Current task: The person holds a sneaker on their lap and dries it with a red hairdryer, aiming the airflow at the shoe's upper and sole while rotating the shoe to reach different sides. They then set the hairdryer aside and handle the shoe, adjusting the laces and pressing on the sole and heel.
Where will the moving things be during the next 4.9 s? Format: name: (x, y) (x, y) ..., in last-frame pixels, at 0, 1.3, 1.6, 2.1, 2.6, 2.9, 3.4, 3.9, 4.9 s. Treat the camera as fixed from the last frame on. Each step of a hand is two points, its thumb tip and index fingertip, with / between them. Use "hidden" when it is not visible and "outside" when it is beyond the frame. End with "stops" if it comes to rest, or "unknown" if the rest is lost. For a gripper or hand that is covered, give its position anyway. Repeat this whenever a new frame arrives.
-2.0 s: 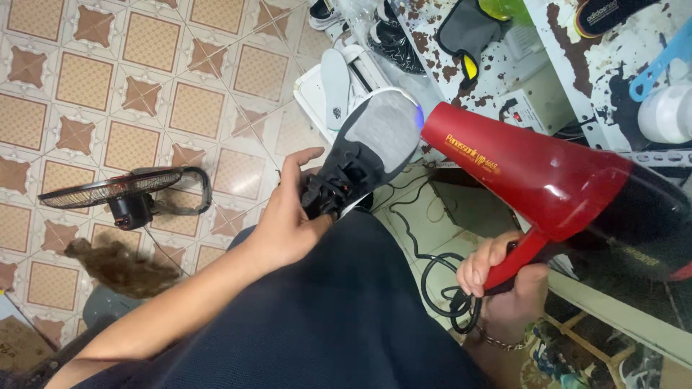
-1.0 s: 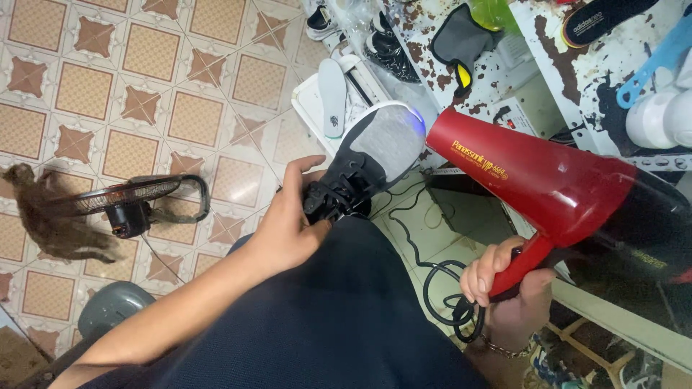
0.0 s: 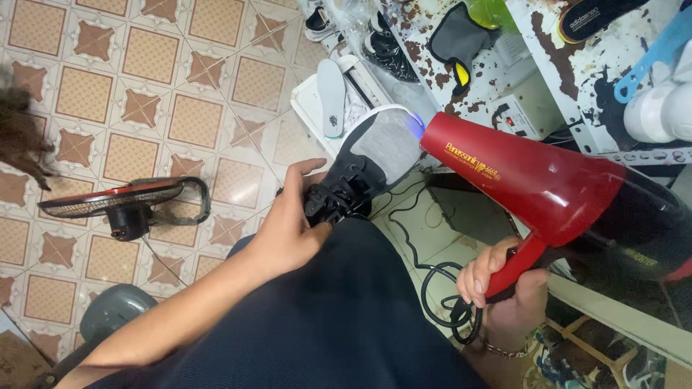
black and grey sneaker with white sole: (363, 168) (350, 165) (350, 166) (347, 163) (353, 161) (362, 152) (392, 128) (392, 108) (339, 75)
red and black hairdryer: (562, 197) (541, 196) (542, 198) (534, 198) (536, 204) (540, 210) (556, 212) (556, 198) (513, 202)
left hand: (323, 225)/(321, 161) (334, 225)/(325, 177) (334, 227)/(326, 176) (334, 224)/(324, 173) (338, 223)/(329, 170) (350, 215)/(340, 158) (379, 193)/(369, 135) (392, 167)/(369, 114) (359, 116)/(333, 89)
right hand: (546, 274)/(497, 266) (525, 274)/(485, 263) (526, 273)/(484, 263) (522, 273)/(480, 265) (522, 280)/(481, 268) (526, 287)/(485, 274) (541, 286)/(499, 271) (544, 271)/(502, 258) (509, 267)/(476, 259)

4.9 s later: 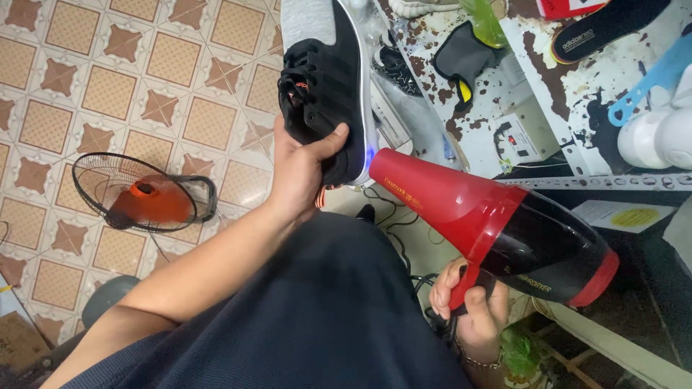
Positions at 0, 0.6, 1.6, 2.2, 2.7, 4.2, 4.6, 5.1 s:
black and grey sneaker with white sole: (327, 86) (345, 113) (350, 121) (351, 130) (355, 140) (364, 164) (347, 147) (361, 148)
red and black hairdryer: (492, 225) (492, 212) (496, 208) (503, 205) (513, 201) (543, 208) (508, 215) (497, 182)
left hand: (343, 128)/(321, 100) (356, 160)/(326, 126) (359, 169)/(330, 131) (358, 182)/(329, 137) (359, 193)/(333, 143) (353, 221)/(334, 160) (345, 202)/(327, 153) (355, 203)/(348, 149)
right hand: (481, 290)/(452, 280) (469, 279)/(444, 269) (467, 274)/(445, 264) (473, 274)/(449, 261) (482, 273)/(455, 259) (515, 278)/(476, 264) (495, 287)/(459, 272) (425, 243)/(441, 223)

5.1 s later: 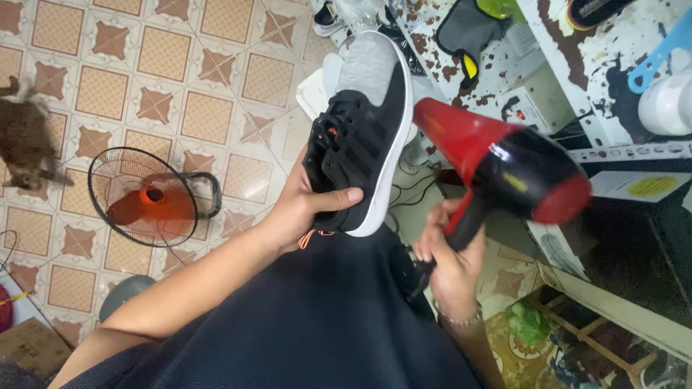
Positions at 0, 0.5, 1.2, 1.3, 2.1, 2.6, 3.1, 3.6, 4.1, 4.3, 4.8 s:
black and grey sneaker with white sole: (360, 136) (373, 151) (378, 164) (375, 168) (394, 176) (407, 170) (405, 197) (395, 213) (392, 234) (383, 222) (353, 210)
red and black hairdryer: (503, 162) (454, 139) (452, 147) (451, 146) (441, 159) (466, 158) (482, 152) (468, 158) (433, 144) (406, 134) (404, 119)
left hand: (358, 194)/(346, 138) (360, 203)/(373, 169) (363, 221)/(376, 196) (364, 225)/(377, 199) (371, 194)/(339, 136) (380, 242)/(366, 204) (370, 273)/(363, 245) (366, 293)/(343, 279) (323, 232)/(330, 232) (321, 216)/(318, 215) (310, 207)/(314, 203)
right hand: (432, 229)/(446, 208) (409, 217)/(405, 181) (411, 238)/(401, 190) (409, 237)/(403, 191) (416, 208)/(383, 207) (403, 224)/(398, 199) (434, 222)/(419, 190) (416, 246)/(412, 206) (417, 235)/(407, 193) (418, 226)/(399, 186) (406, 228)/(389, 181)

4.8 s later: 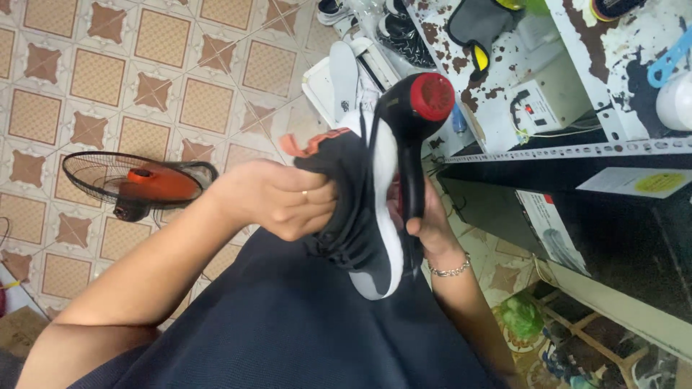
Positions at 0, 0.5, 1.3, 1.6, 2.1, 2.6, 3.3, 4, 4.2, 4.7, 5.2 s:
black and grey sneaker with white sole: (359, 205) (379, 194) (373, 192) (365, 196) (352, 197) (357, 199) (359, 198) (361, 202) (360, 199) (363, 205) (363, 206)
red and black hairdryer: (411, 113) (425, 114) (431, 118) (415, 117) (484, 166) (578, 252) (553, 235) (550, 223) (554, 217) (566, 216) (569, 217)
left hand: (315, 201)/(320, 197) (370, 240)/(364, 189) (276, 163)/(241, 108) (375, 195)/(369, 95) (357, 180)/(355, 111) (362, 175)/(357, 109) (365, 180)/(360, 109) (378, 186)/(358, 94) (374, 184)/(333, 84) (378, 193)/(346, 102) (378, 197)/(368, 127)
right hand: (410, 225)/(393, 177) (384, 239)/(395, 173) (377, 238)/(380, 166) (377, 241)/(379, 171) (455, 230)/(453, 203) (580, 296)/(555, 268) (410, 167)/(400, 115) (434, 186)/(423, 121) (551, 292)/(521, 258) (545, 308)/(508, 291) (553, 307)/(511, 290)

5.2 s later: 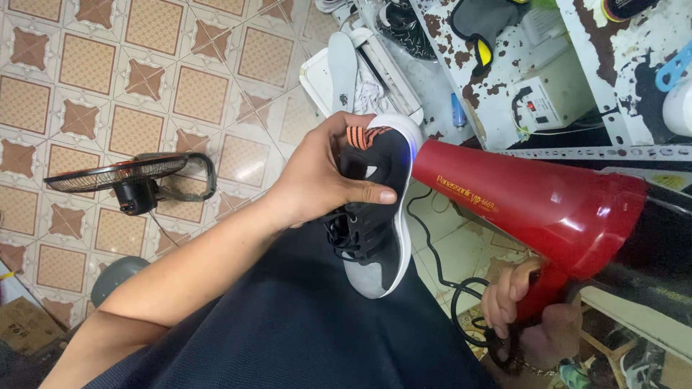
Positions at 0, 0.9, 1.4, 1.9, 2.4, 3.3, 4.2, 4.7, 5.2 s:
black and grey sneaker with white sole: (374, 206) (372, 194) (371, 190) (344, 154) (347, 163) (345, 164) (348, 166) stops
red and black hairdryer: (582, 218) (556, 253) (545, 257) (528, 239) (484, 229) (484, 224) (485, 225) (491, 227) (492, 229)
left hand: (390, 197)/(380, 125) (367, 199)/(363, 117) (365, 195)/(349, 110) (340, 160)/(317, 91) (345, 166)/(325, 102) (343, 166)/(324, 101) (347, 170)/(326, 100) stops
right hand: (564, 308)/(521, 290) (538, 330)/(512, 307) (527, 324)/(510, 289) (536, 303)/(483, 280) (487, 307)/(458, 275) (500, 300)/(465, 283) (503, 299)/(465, 287) (510, 300)/(471, 290) (509, 299)/(474, 291)

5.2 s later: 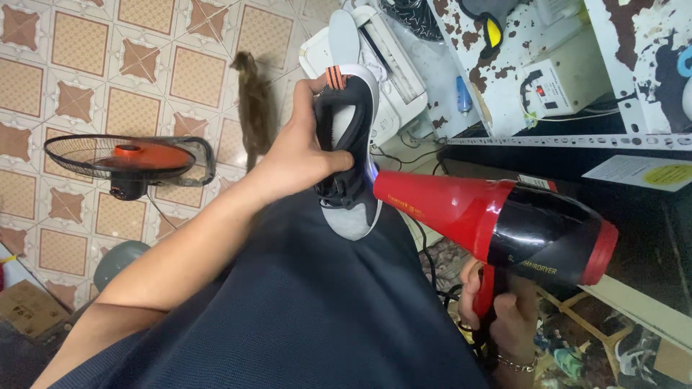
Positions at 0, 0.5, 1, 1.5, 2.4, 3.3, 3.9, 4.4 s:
black and grey sneaker with white sole: (348, 153) (347, 155) (344, 153) (342, 153) (344, 154) (344, 154) (349, 156) (370, 161)
red and black hairdryer: (493, 220) (489, 224) (492, 233) (487, 239) (490, 228) (495, 233) (496, 217) (549, 219)
left hand: (349, 159)/(325, 82) (348, 160)/(328, 85) (342, 158)/(323, 85) (339, 159)/(321, 84) (340, 162)/(321, 88) (340, 164)/(324, 86) (347, 166)/(330, 84) (387, 166)/(370, 83)
right hand: (508, 292)/(473, 282) (505, 296)/(471, 282) (517, 305)/(480, 286) (508, 304)/(477, 291) (515, 299)/(476, 289) (516, 298)/(479, 290) (515, 291)/(472, 280) (549, 304)/(495, 282)

